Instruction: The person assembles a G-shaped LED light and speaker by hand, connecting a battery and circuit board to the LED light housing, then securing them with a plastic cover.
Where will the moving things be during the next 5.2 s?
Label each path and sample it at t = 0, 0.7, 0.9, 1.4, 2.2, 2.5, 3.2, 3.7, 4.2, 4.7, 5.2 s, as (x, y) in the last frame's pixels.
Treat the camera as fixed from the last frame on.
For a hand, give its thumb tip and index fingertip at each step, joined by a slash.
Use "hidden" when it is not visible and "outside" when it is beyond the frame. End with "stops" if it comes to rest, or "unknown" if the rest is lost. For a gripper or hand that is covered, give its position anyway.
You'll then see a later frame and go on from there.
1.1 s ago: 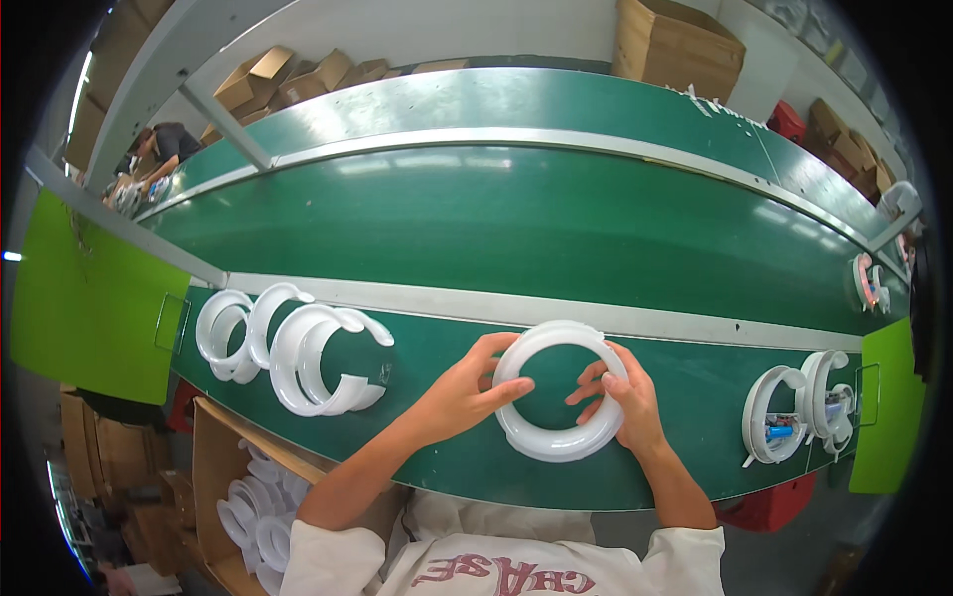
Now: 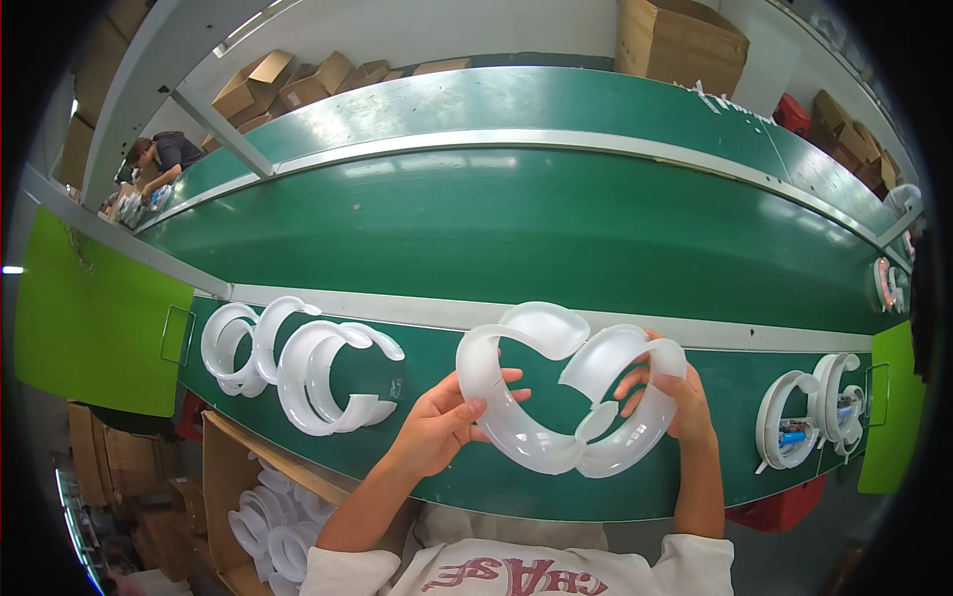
white C-shaped plastic cover: (521, 389) (247, 334) (233, 346) (232, 346) (257, 340) stops
white C-shaped plastic cover: (624, 399) (604, 392) (604, 395) (586, 398) (566, 419) (568, 395) (560, 401) stops
left hand: (483, 400)/(497, 359) (223, 328)/(227, 322) (242, 327)/(241, 318) (219, 327)/(211, 308) (527, 390)/(530, 356) (516, 391)/(516, 361) unknown
right hand: (657, 376)/(636, 331) (640, 367)/(626, 347) (638, 367)/(625, 349) (639, 377)/(616, 345) (631, 382)/(604, 341) (604, 381)/(595, 351) (599, 383)/(593, 366) stops

